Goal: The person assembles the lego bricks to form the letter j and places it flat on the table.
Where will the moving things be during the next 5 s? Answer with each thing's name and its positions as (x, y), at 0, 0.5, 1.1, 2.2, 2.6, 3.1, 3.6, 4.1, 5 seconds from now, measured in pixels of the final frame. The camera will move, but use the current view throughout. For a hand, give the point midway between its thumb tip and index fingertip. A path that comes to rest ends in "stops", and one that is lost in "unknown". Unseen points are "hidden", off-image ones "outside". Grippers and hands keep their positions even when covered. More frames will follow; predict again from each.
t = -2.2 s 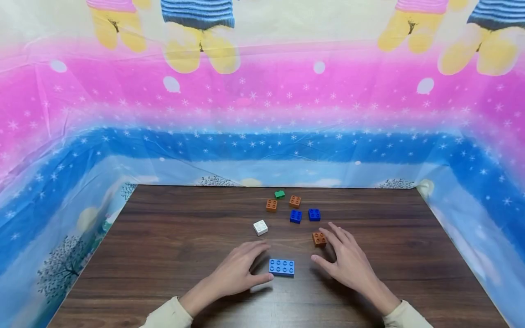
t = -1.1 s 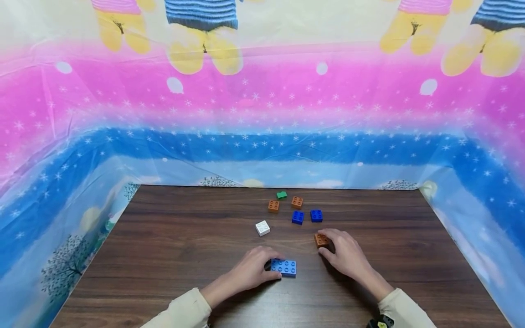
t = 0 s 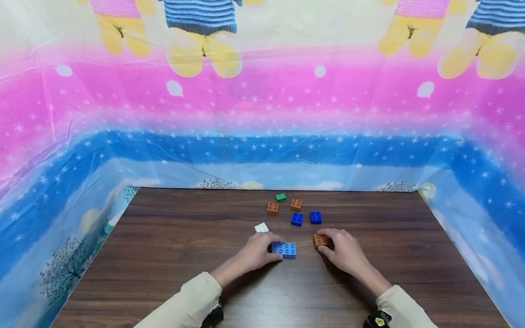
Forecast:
orange square lego brick: (320, 241) (313, 236) (302, 238) (297, 242) stops
right hand: (310, 236) (304, 232) (292, 235) (287, 239) (286, 240) (286, 241) stops

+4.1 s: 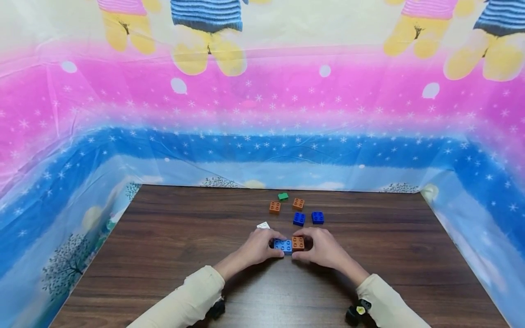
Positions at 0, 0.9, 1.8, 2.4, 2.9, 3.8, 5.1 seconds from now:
white square lego brick: (263, 226) (263, 226) (263, 226) (263, 228) (263, 228) (271, 235) (275, 241)
left hand: (281, 242) (278, 238) (264, 225) (263, 225) (263, 224) (270, 232) (274, 238)

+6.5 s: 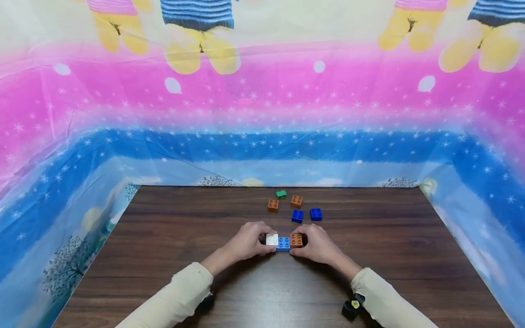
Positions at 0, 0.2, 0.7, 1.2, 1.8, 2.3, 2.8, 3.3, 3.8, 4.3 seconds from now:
left hand: (271, 237) (271, 237) (273, 239) (283, 239) (289, 238) stops
right hand: (285, 240) (284, 240) (284, 241) (287, 239) (306, 220) (308, 210) stops

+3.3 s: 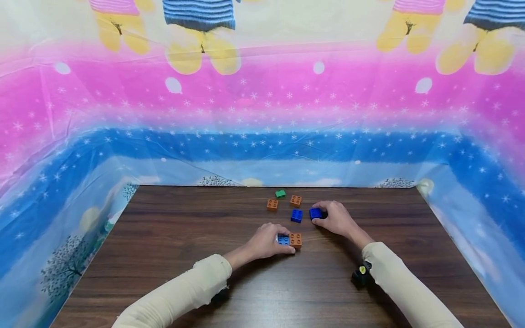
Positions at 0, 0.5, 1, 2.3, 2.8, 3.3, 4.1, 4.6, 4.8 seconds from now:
dark blue square lego brick: (316, 213) (316, 212) (314, 212) (298, 232) (296, 234) stops
right hand: (305, 211) (306, 210) (304, 210) (288, 230) (286, 233) stops

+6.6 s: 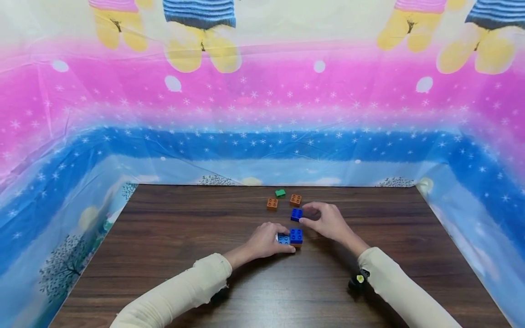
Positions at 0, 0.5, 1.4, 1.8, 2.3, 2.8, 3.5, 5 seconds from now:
dark blue square lego brick: (296, 214) (297, 214) (298, 215) (299, 213) (300, 213) (300, 216) (297, 226) (297, 231)
right hand: (294, 211) (291, 211) (290, 211) (291, 209) (292, 210) (291, 213) (290, 223) (289, 228)

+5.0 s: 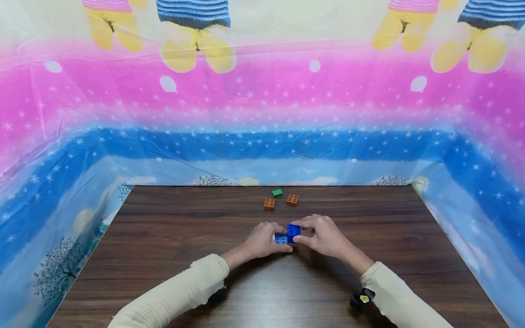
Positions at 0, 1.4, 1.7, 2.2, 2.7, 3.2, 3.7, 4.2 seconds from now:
right hand: (286, 227) (286, 227) (287, 221) (290, 207) (289, 200) stops

